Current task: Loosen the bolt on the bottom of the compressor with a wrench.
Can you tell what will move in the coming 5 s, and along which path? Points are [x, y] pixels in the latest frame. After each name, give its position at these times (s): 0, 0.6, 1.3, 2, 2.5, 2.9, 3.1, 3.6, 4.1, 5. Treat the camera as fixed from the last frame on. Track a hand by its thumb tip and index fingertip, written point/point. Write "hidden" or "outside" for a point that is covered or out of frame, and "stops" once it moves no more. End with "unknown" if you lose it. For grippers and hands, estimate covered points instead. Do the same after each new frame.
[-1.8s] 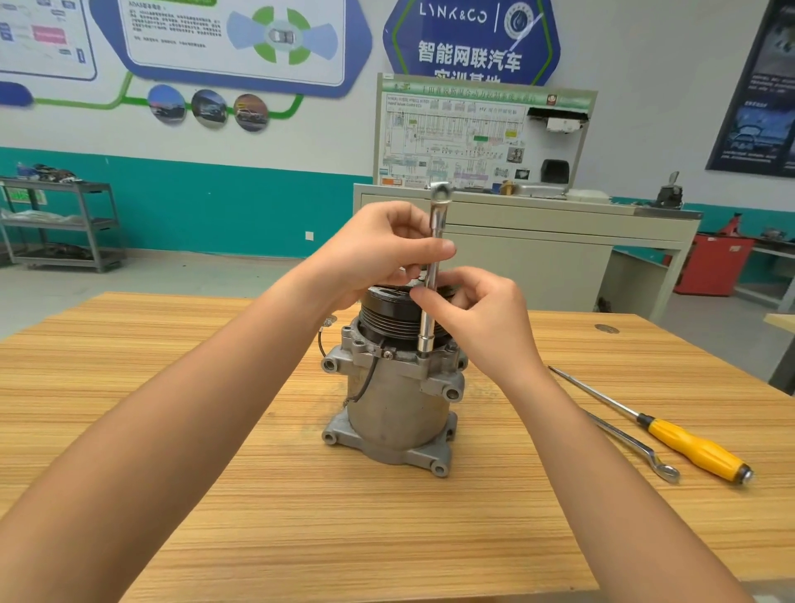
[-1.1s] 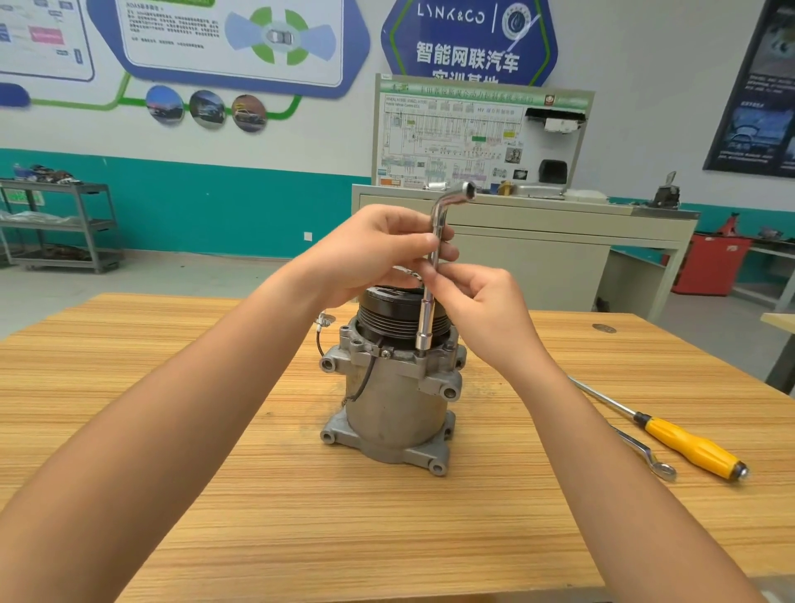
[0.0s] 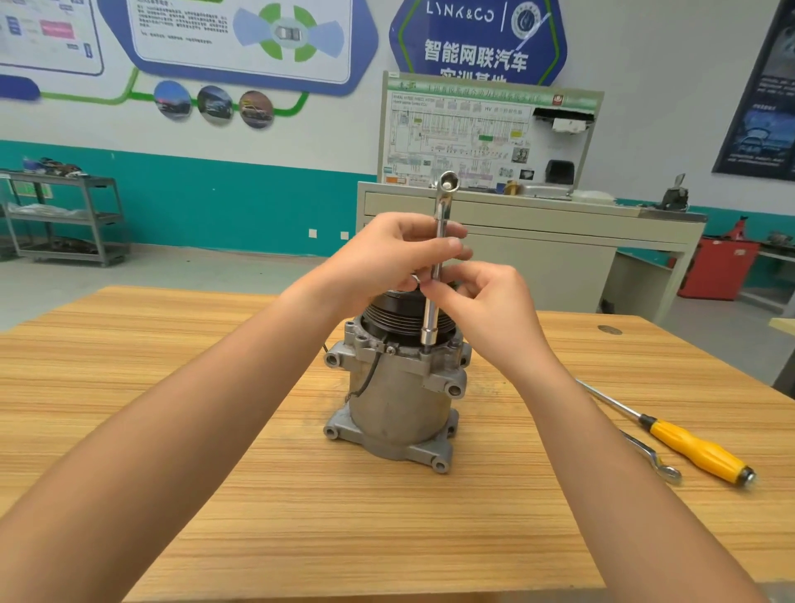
L-shaped chrome socket wrench: [437, 259] [440, 257] [447, 260] [438, 257] [438, 252] [434, 255] [434, 249] [444, 254] [441, 254] [449, 242]
left hand: [455, 244]/[467, 234] [443, 251]/[446, 238] [452, 251]/[445, 242] [457, 243]/[450, 241] [456, 245]/[449, 235] [454, 238]/[435, 238] [440, 237]/[454, 234] [446, 242]/[462, 236] [441, 237]/[457, 228] [410, 227]/[415, 216]
right hand: [424, 274]/[423, 287] [420, 271]/[413, 290] [423, 271]/[435, 287] [422, 268]/[430, 291] [421, 271]/[424, 286] [415, 265]/[428, 281] [425, 267]/[422, 286] [428, 269]/[431, 295] [433, 266]/[419, 267] [434, 253]/[432, 270]

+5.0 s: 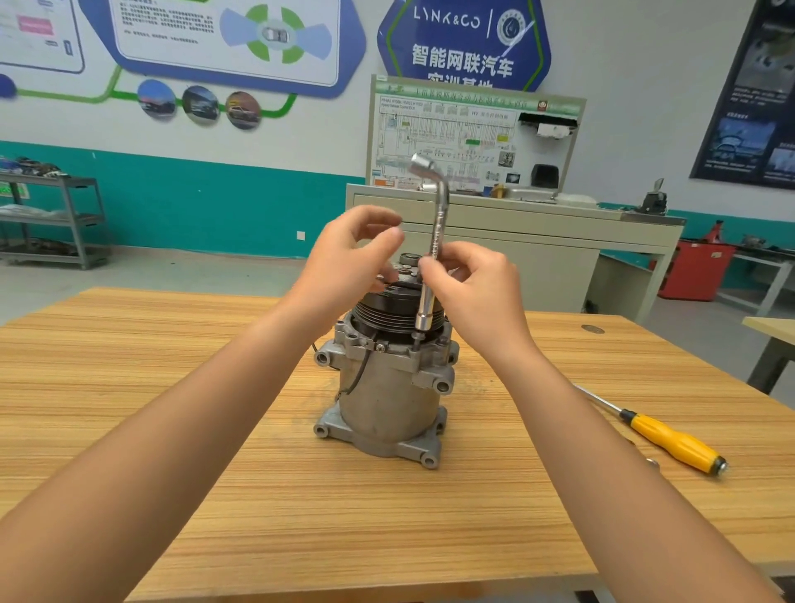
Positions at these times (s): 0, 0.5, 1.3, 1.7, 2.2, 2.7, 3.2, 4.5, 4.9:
L-shaped chrome socket wrench: [436, 242] [506, 323] [471, 388] [472, 388] [472, 390] [475, 389] [475, 390] [474, 341] [468, 380]
metal compressor with black pulley: [388, 369] [388, 369] [388, 369] [388, 369] [388, 369] [388, 369] [389, 362] [393, 360] [402, 357]
dark steel bolt: [417, 339] [300, 376] [103, 438] [142, 433] [155, 427] stops
left hand: [399, 228]/[404, 218] [425, 325]/[421, 310] [116, 446]/[106, 444] [149, 435]/[140, 429] [151, 425]/[143, 426] [139, 418]/[143, 410] [358, 360]/[320, 317] [355, 322]/[336, 294] [333, 332]/[333, 314]
right hand: [422, 253]/[420, 270] [480, 314]/[492, 326] [432, 354]/[444, 376] [434, 354]/[445, 375] [437, 356]/[446, 376] [447, 357]/[448, 378] [449, 358]/[447, 374] [450, 322]/[439, 319] [439, 380]/[440, 334]

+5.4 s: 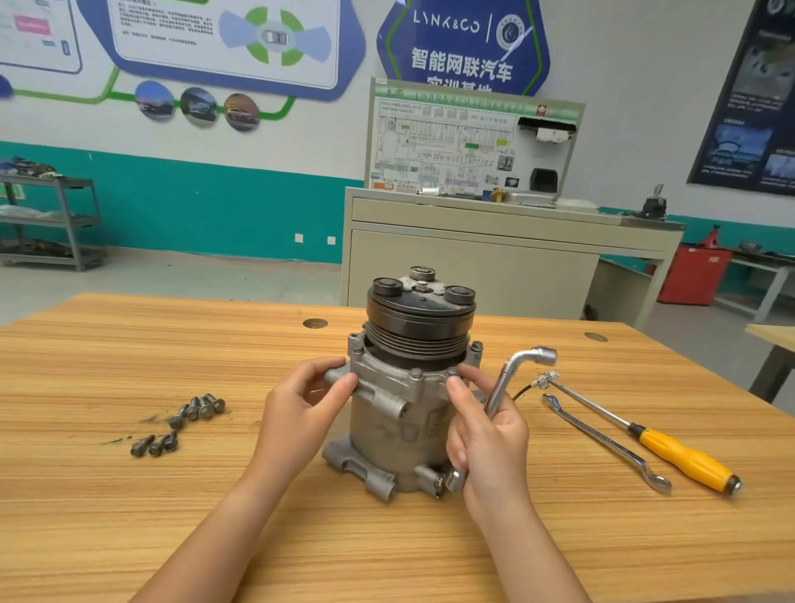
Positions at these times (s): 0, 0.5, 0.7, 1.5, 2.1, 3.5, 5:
L-shaped chrome socket wrench: [492, 405] [497, 413] [498, 412] [474, 426] [489, 412] hidden [644, 388]
left hand: [350, 377]/[350, 359] [357, 384]/[347, 359] [357, 372]/[346, 359] [338, 365]/[346, 383] [348, 367]/[352, 359] [334, 361]/[355, 375] [338, 366]/[363, 362]
right hand: [446, 378]/[451, 366] [460, 371]/[457, 368] [456, 368]/[459, 358] [435, 381]/[443, 356] [443, 372]/[444, 356] [585, 404]/[579, 380] [612, 356]/[618, 354]

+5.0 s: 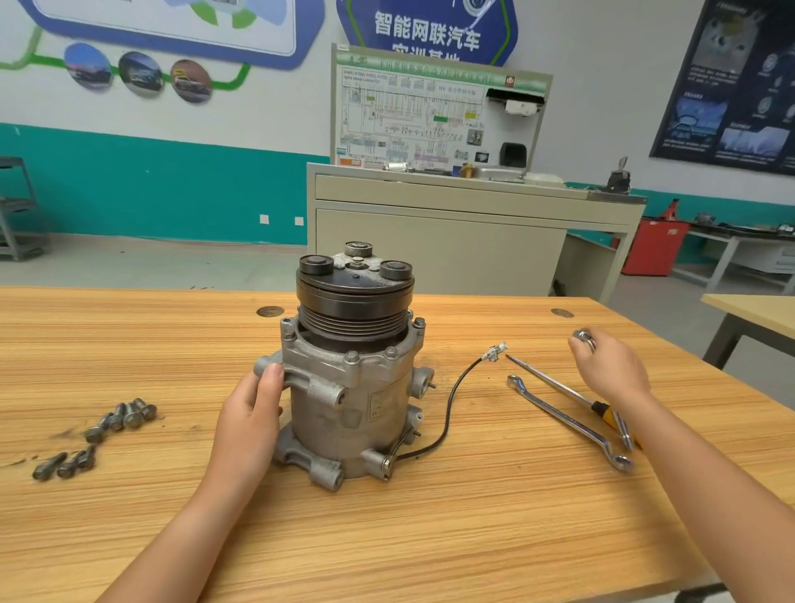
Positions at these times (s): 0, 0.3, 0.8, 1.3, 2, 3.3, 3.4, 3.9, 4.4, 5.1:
L-shaped chrome socket wrench: [605, 388] [563, 373] [562, 487] stops
metal compressor with black pulley: [352, 367] [352, 366] [351, 365] [350, 364] [345, 379] [348, 391] [348, 392] [353, 388] stops
offset ring wrench: [568, 420] [568, 420] [573, 435] hidden [427, 543] [393, 429] [380, 412] [471, 393] [495, 521] [404, 393]
left hand: [273, 365]/[305, 358] [273, 364]/[306, 362] [270, 363]/[301, 363] [279, 367]/[292, 370] [357, 478]/[317, 420] [371, 375]/[284, 291] [373, 372]/[288, 292] [391, 371]/[290, 301] stops
right hand: [576, 335]/[582, 333] [567, 381]/[560, 367] [554, 411]/[568, 418] [546, 381]/[529, 388] [456, 399]/[429, 401] [462, 353]/[417, 324] [475, 328]/[426, 314] [503, 324]/[488, 296] [511, 381]/[464, 330] [502, 332]/[475, 326]

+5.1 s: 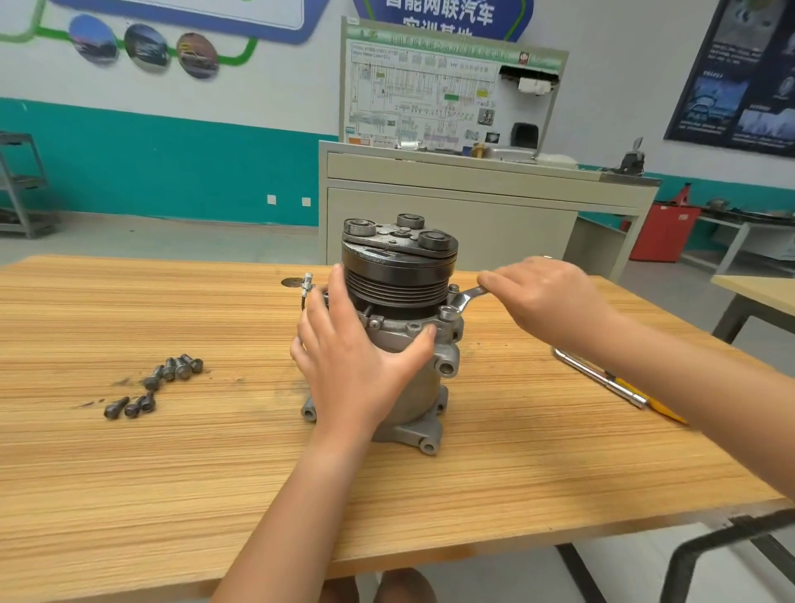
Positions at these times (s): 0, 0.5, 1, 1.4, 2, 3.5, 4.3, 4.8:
offset ring wrench: [497, 285] [561, 324] [552, 342] [553, 334] [476, 279] [466, 277] [546, 340] [480, 289]
right hand: [526, 293]/[501, 287] [530, 313]/[495, 268] [528, 334]/[475, 268] [534, 326]/[473, 266] [495, 283]/[479, 289] [474, 292]/[462, 284] [515, 331]/[472, 272] [470, 289]/[466, 286]

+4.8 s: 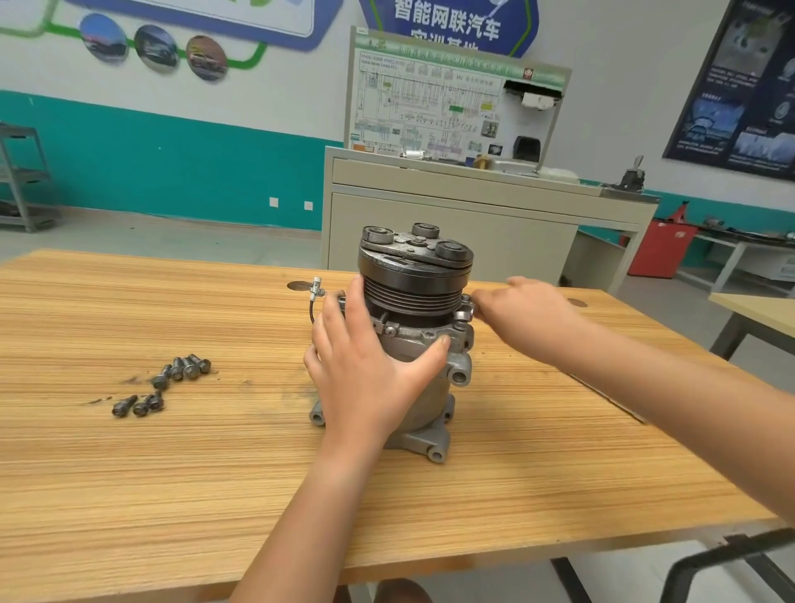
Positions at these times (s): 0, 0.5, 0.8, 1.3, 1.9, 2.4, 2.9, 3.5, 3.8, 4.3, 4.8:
offset ring wrench: [491, 300] [568, 333] [568, 350] [559, 352] [514, 306] [550, 269] [571, 357] [573, 346] [570, 322] [519, 285] [559, 348]
left hand: [448, 337]/[357, 273] [445, 336]/[357, 273] [448, 336]/[358, 273] [448, 337]/[357, 273] [428, 334]/[354, 263] [426, 337]/[352, 265] [446, 337]/[352, 272] [447, 337]/[354, 272] [447, 339]/[356, 274] [447, 339]/[351, 269] [415, 346]/[327, 254]
right hand: [481, 299]/[476, 296] [546, 331]/[515, 290] [556, 338]/[491, 273] [551, 348]/[491, 278] [521, 313]/[470, 281] [531, 273]/[520, 244] [545, 352]/[502, 297] [542, 343]/[488, 281] [548, 340]/[516, 301] [501, 275]/[496, 268] [521, 331]/[492, 283]

